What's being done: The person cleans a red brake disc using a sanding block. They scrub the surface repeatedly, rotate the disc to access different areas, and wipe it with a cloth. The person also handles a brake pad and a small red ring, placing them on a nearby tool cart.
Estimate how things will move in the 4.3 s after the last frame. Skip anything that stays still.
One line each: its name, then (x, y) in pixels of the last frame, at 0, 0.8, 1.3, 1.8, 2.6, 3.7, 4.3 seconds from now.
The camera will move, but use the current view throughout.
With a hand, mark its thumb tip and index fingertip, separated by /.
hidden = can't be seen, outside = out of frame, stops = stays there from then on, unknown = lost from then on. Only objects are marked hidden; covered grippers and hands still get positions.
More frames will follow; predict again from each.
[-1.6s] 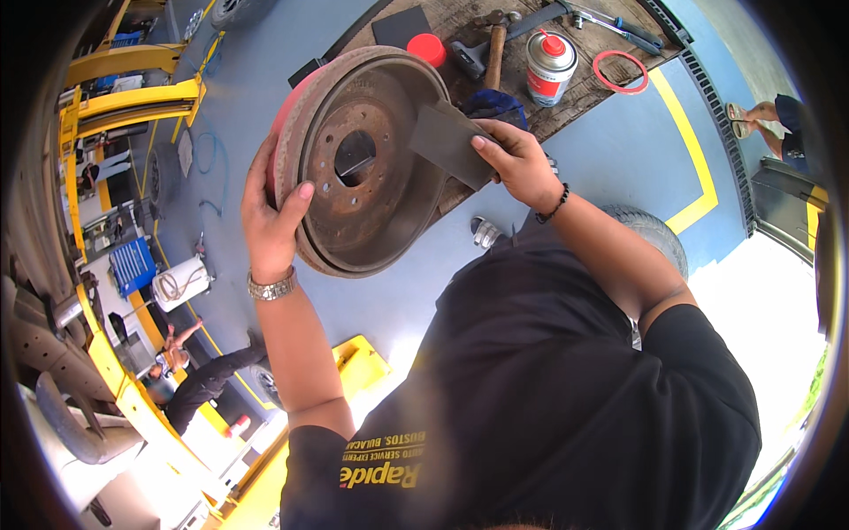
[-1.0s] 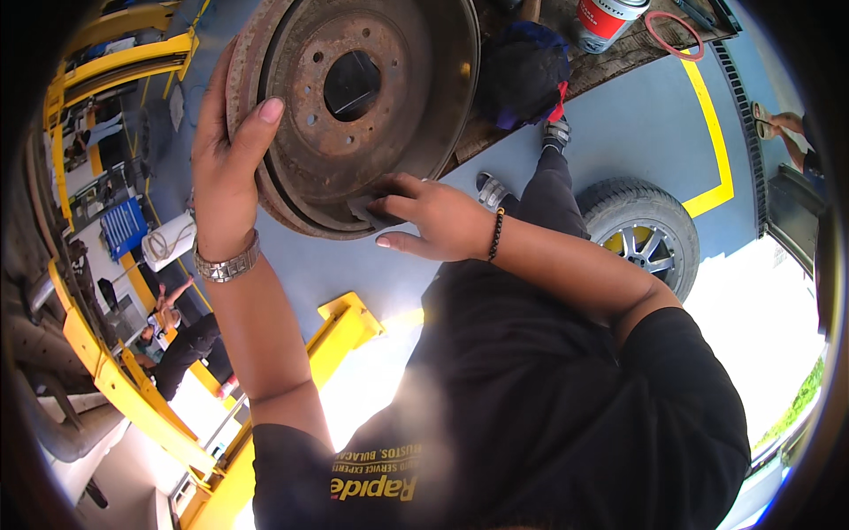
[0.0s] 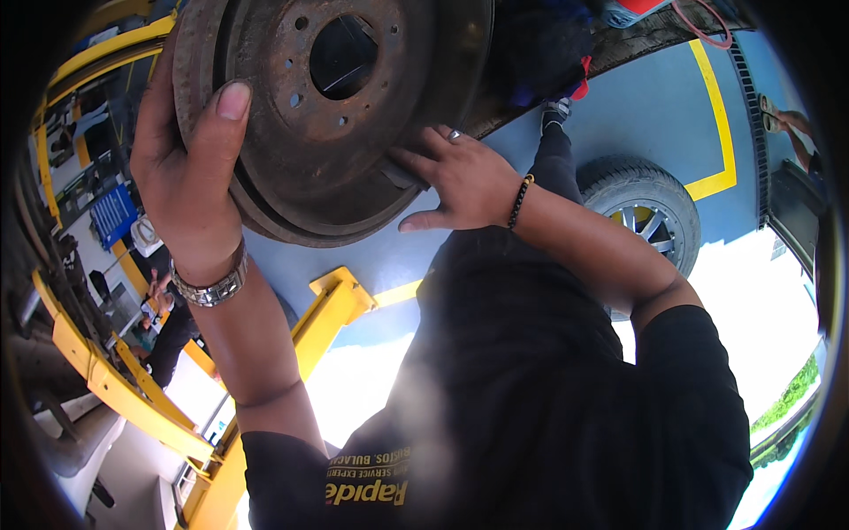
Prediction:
red brake drum: (334, 90) (361, 74) (430, 74) (414, 57) (418, 63) (426, 52) (429, 39)
dark sandpaper piece: (402, 172) (345, 209) (373, 204) (407, 161) (450, 89) (428, 127) (358, 208)
left hand: (215, 82)/(192, 30) (314, 141)/(218, 4) (379, 132)/outside (332, 91)/outside (399, 216)/outside (408, 140)/outside (373, 117)/outside
right hand: (395, 237)/(390, 150) (383, 295)/(360, 199) (407, 279)/(371, 184) (373, 306)/(328, 188) (444, 177)/(436, 104) (430, 221)/(400, 144) (414, 213)/(399, 138)

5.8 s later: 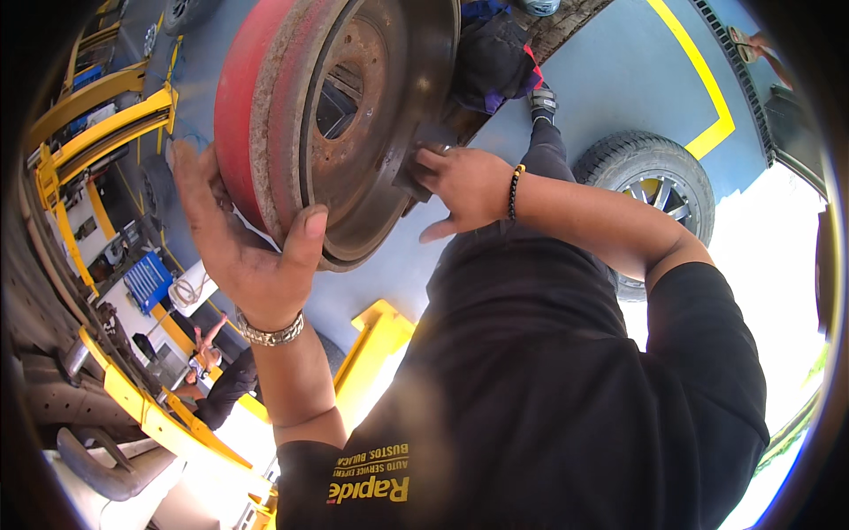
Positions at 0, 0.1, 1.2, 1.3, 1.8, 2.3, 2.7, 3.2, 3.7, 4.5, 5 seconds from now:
red brake drum: (338, 113) (333, 115) (322, 119) (317, 125) (353, 133) (340, 127) (355, 123) (375, 128) (399, 85) (401, 122) (403, 142)
dark sandpaper piece: (419, 170) (416, 180) (363, 233) (393, 216) (415, 187) (423, 141) (371, 205) (391, 210) (401, 183) (421, 158) (412, 182)
left hand: (344, 218)/(198, 156) (356, 239)/(229, 219) (307, 170)/(229, 104) (326, 173)/(241, 106) (380, 167)/(298, 82) (373, 250)/(245, 233) (335, 213)/(239, 144) (377, 141)/(308, 73) (386, 140)/(319, 75) (383, 146)/(313, 89) (409, 142)/(326, 92)
right hand: (432, 234)/(417, 172) (435, 240)/(412, 184) (403, 288)/(369, 213) (426, 260)/(397, 187) (437, 246)/(421, 183) (433, 192)/(418, 162) (371, 265)/(358, 232) (398, 271)/(372, 204) (411, 270)/(384, 204) (427, 201)/(415, 150) (421, 218)/(404, 166)

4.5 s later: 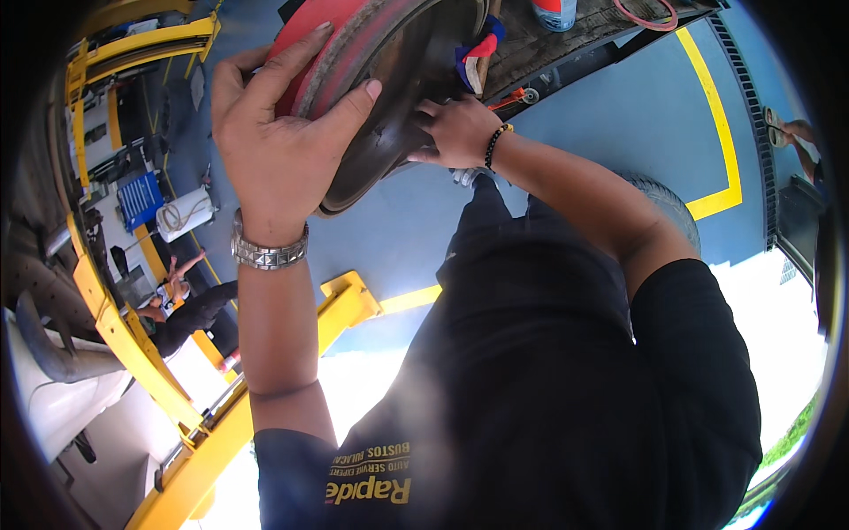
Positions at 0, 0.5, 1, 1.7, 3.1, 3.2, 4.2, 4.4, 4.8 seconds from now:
red brake drum: (385, 73) (376, 83) (366, 98) (347, 77) (334, 62) (335, 64) (324, 66) (334, 69) (324, 81)
dark sandpaper piece: (417, 130) (401, 147) (403, 147) (398, 133) (401, 115) (418, 86) (428, 40) (420, 89) (407, 121)
left hand: (367, 89)/(326, 33) (382, 85)/(331, 35) (367, 72)/(322, 22) (314, 164)/(244, 130) (319, 84)/(283, 18) (318, 84)/(281, 18) (299, 74)/(265, 17) (312, 64)/(274, 9) (321, 68)/(282, 14)
right hand: (409, 168)/(414, 122) (399, 181)/(399, 132) (408, 182)/(407, 133) (405, 165)/(396, 122) (386, 186)/(387, 154) (390, 172)/(393, 142) (439, 97)/(433, 80) (443, 102)/(429, 87) (445, 67)/(436, 61)

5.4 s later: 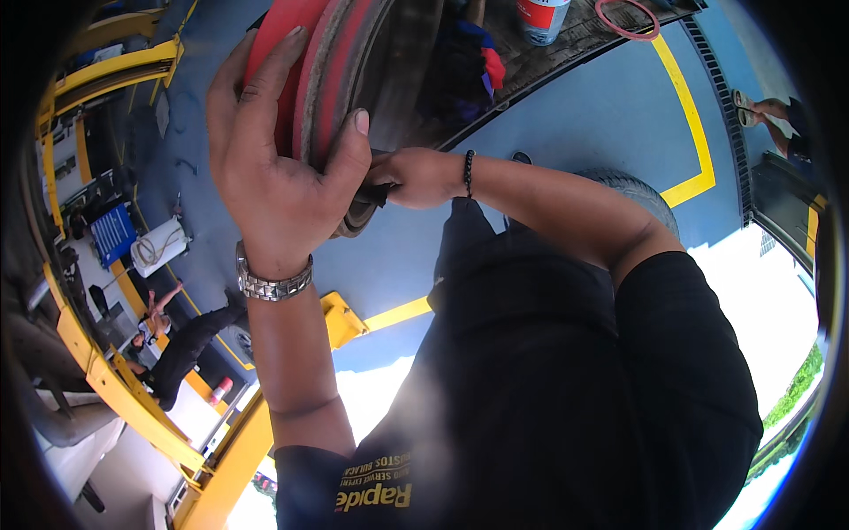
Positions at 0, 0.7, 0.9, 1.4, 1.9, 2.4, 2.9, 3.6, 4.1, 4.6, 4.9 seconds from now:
red brake drum: (345, 86) (330, 77) (320, 79) (311, 79) (307, 61) (323, 72) (332, 64) (332, 78) (331, 80) (346, 72) (355, 65)
dark sandpaper piece: (374, 191) (378, 142) (366, 183) (384, 104) (380, 97) (315, 87) (315, 88) (330, 102) (343, 85) (318, 89) (312, 104)
left hand: (353, 114)/(308, 34) (260, 102)/(221, 47) (252, 102)/(216, 49) (264, 100)/(229, 50) (296, 106)/(249, 52) (252, 109)/(218, 59) (273, 110)/(230, 48) (278, 107)/(233, 44) (277, 114)/(232, 52) (301, 122)/(249, 51) (297, 126)/(243, 50)
right hand: (392, 184)/(370, 176) (393, 177)/(366, 157) (394, 177)/(371, 156) (393, 108)/(375, 100) (367, 78)/(351, 69) (330, 62)/(320, 75) (306, 73)/(285, 77) (327, 149)/(309, 105) (361, 133)/(318, 104) (324, 144)/(300, 117) (329, 122)/(301, 105)

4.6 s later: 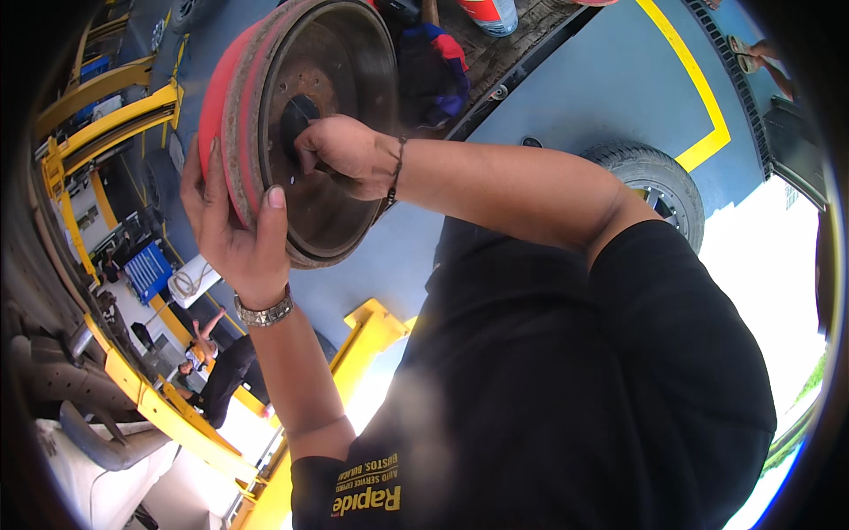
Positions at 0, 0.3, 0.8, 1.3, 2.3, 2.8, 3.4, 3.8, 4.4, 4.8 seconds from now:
red brake drum: (300, 130) (308, 120) (305, 119) (304, 119) (287, 99) (261, 105) (271, 95) (272, 84) (265, 92) (294, 122)
dark sandpaper piece: (300, 130) (293, 150) (297, 133) (320, 101) hidden hidden hidden hidden hidden hidden
left hand: (274, 184)/(213, 136) (271, 189)/(208, 136) (276, 190)/(216, 140) (277, 179)/(219, 129) (333, 158)/(270, 104) (315, 159)/(248, 116) (323, 150)/(258, 101) (326, 145)/(262, 98) (323, 154)/(263, 107) (289, 152)/(238, 109)
right hand: (315, 181)/(292, 157) (310, 165)/(285, 151) (297, 140)/(276, 134) (350, 129)/(303, 120) (312, 66)/(267, 104) (349, 67)/(311, 77) (330, 88)/(300, 97) (341, 53)/(303, 56) (331, 65)/(288, 74) (330, 149)/(302, 124)

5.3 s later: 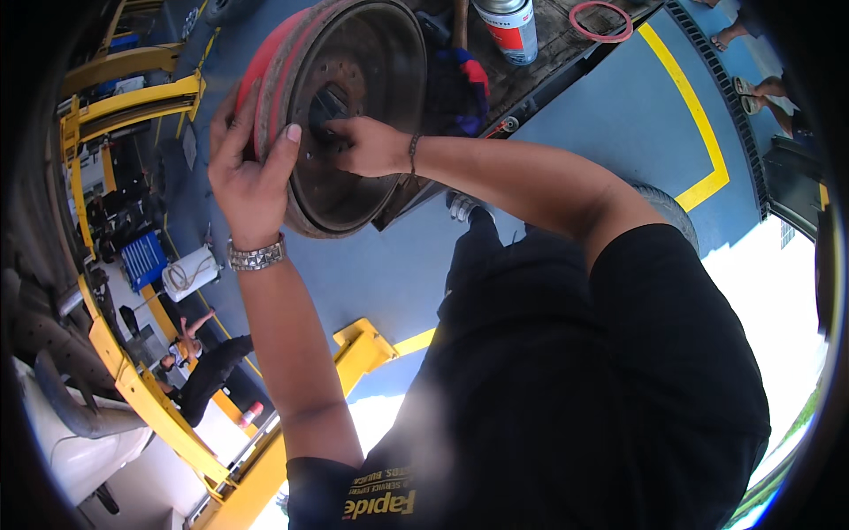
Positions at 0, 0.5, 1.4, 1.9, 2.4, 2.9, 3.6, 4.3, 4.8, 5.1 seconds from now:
red brake drum: (334, 117) (334, 105) (327, 108) (326, 104) (325, 105) (332, 105) (339, 109) (334, 110) (349, 111) (360, 121)
dark sandpaper piece: (326, 135) (320, 134) (319, 107) (322, 108) (331, 130) (335, 122) (438, 120) (558, 137) outside outside
left hand: (293, 125)/(259, 80) (287, 125)/(256, 81) (270, 141)/(239, 101) (280, 143)/(247, 99) (277, 137)/(245, 96) (306, 155)/(268, 105) (332, 149)/(292, 96) (245, 153)/(283, 123) (263, 156)/(309, 121) (291, 143)/(348, 111)
right hand: (347, 160)/(323, 138) (332, 146)/(312, 122) (302, 112)/(295, 107) (310, 129)/(304, 111) (354, 143)/(322, 130) (362, 145)/(335, 129) (365, 143)/(349, 136) (581, 145)/(576, 128) outside (462, 78)/(433, 80)

